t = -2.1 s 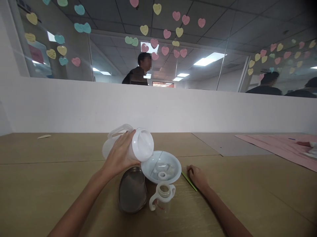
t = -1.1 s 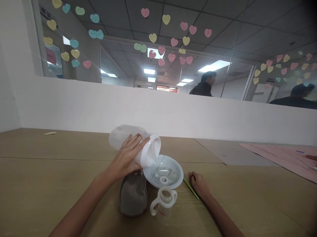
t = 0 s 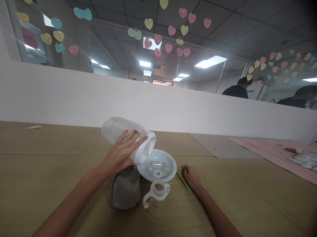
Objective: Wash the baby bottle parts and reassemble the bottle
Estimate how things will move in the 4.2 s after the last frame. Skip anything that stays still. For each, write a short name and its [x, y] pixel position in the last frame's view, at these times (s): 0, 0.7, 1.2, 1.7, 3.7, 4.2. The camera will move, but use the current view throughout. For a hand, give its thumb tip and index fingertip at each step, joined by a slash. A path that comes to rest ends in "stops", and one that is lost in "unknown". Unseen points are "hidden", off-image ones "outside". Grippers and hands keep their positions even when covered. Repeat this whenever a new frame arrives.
translucent plastic pitcher with white lid: [129, 138] [130, 139] [130, 139] [135, 148] [96, 155] [96, 155]
left hand: [138, 156]/[147, 139] [139, 158]/[148, 141] [139, 158]/[147, 140] [137, 171]/[136, 127] [114, 146]/[103, 124] [158, 163]/[159, 166]

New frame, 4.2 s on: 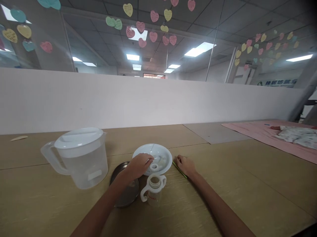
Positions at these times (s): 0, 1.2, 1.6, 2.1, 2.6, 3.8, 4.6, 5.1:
yellow sponge brush with green handle: [176, 166] [176, 166] [176, 166] [175, 170] [176, 147] [167, 153] [164, 156] [165, 158]
bottle straw with weighted ball: hidden hidden hidden hidden hidden [151, 148] [145, 140] [151, 145]
left hand: [152, 158]/[154, 161] [158, 163]/[155, 167] [158, 165]/[154, 168] [153, 161]/[154, 166] [151, 148]/[153, 145] [153, 141]/[153, 151] [146, 135]/[152, 135] [153, 139]/[158, 141]
right hand: [178, 159]/[178, 163] [172, 164]/[174, 166] [171, 163]/[174, 166] [172, 163]/[174, 166] [177, 153]/[176, 154] [171, 161]/[167, 155] [170, 161]/[166, 155] [172, 161]/[169, 160]

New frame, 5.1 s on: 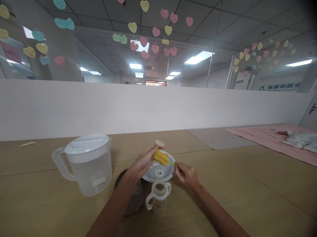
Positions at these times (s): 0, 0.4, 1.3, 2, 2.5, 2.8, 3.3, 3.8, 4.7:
yellow sponge brush with green handle: [171, 163] [169, 168] [170, 166] [173, 157] [173, 156] [169, 164] [173, 164] [172, 167] [170, 166]
bottle straw with weighted ball: [157, 150] [152, 152] [127, 167] [130, 177] [134, 187] stops
clear plastic bottle cap: hidden hidden hidden [154, 166] [152, 149] [158, 161] [164, 157] [156, 161] [155, 159]
left hand: [157, 144]/[163, 146] [152, 140]/[158, 145] [130, 162]/[132, 158] [155, 169]/[154, 163] [151, 146]/[152, 142] [158, 153]/[154, 164] [162, 165]/[165, 167] [160, 157]/[162, 157] [158, 153]/[158, 157]
right hand: [177, 167]/[173, 166] [175, 170]/[173, 170] [177, 169]/[176, 168] [182, 164]/[179, 160] [181, 165]/[176, 160] [178, 170]/[172, 163] [178, 169]/[174, 164] [176, 171]/[175, 170] [175, 170]/[173, 167]

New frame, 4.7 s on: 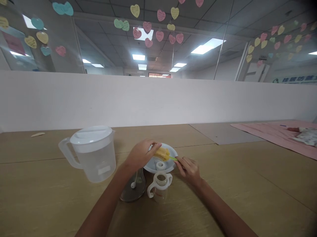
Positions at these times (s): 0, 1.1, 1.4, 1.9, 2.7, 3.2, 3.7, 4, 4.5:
yellow sponge brush with green handle: [171, 158] [172, 155] [173, 154] [174, 152] [174, 151] [171, 157] [171, 155] [173, 154] [174, 152]
clear plastic bottle cap: [156, 151] [130, 169] [130, 168] [130, 164] stops
clear silicone nipple: hidden hidden hidden [161, 161] [158, 142] [156, 147] [159, 149] stops
left hand: [160, 146]/[160, 149] [130, 168]/[135, 156] [143, 156]/[145, 157] [162, 161]/[163, 161] [157, 143]/[155, 138] [162, 144]/[158, 140] [166, 152]/[162, 147] [165, 154]/[164, 145] [164, 149]/[168, 142]
right hand: [176, 162]/[175, 159] [178, 160]/[177, 158] [179, 159]/[178, 157] [179, 158]/[179, 156] [180, 157]/[180, 155] [177, 161]/[176, 159] [178, 160]/[177, 157] stops

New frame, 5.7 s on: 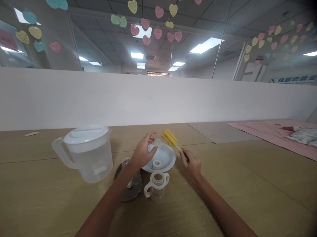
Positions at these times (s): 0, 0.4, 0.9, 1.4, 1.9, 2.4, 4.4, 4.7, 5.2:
yellow sponge brush with green handle: [177, 146] [176, 147] [172, 150] [174, 149] [175, 149] [174, 149] [174, 150] [176, 149] [172, 152]
white bottle collar ring: [157, 164] [157, 164] [157, 164] [157, 164] [157, 164] [157, 164] [156, 165] [157, 155] [157, 140]
left hand: [156, 147]/[157, 134] [156, 147]/[156, 133] [155, 149]/[157, 135] [151, 148]/[155, 134] [156, 144]/[153, 142] [155, 139]/[153, 138] [160, 167]/[157, 169] [157, 153]/[157, 157] [156, 142]/[157, 145]

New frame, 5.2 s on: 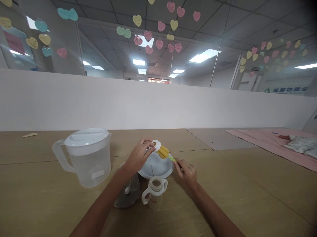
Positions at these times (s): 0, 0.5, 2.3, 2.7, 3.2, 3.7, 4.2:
yellow sponge brush with green handle: [170, 157] [172, 161] [170, 157] [172, 157] [177, 145] [171, 156] [163, 160]
baby bottle with white handles: [155, 193] [155, 193] [155, 193] [157, 191] [152, 155] [144, 149] [144, 153]
white bottle collar ring: [156, 145] [160, 151] [120, 183] stops
left hand: [155, 147]/[156, 149] [158, 153]/[159, 145] [143, 169]/[141, 165] [161, 201]/[163, 188] [154, 160]/[156, 146] [149, 155]/[151, 141] [151, 161]/[158, 153]
right hand: [175, 164]/[174, 161] [175, 166]/[173, 163] [175, 163]/[175, 161] [177, 162]/[176, 160] [183, 159]/[180, 151] [179, 162]/[175, 159] [172, 166]/[171, 162]

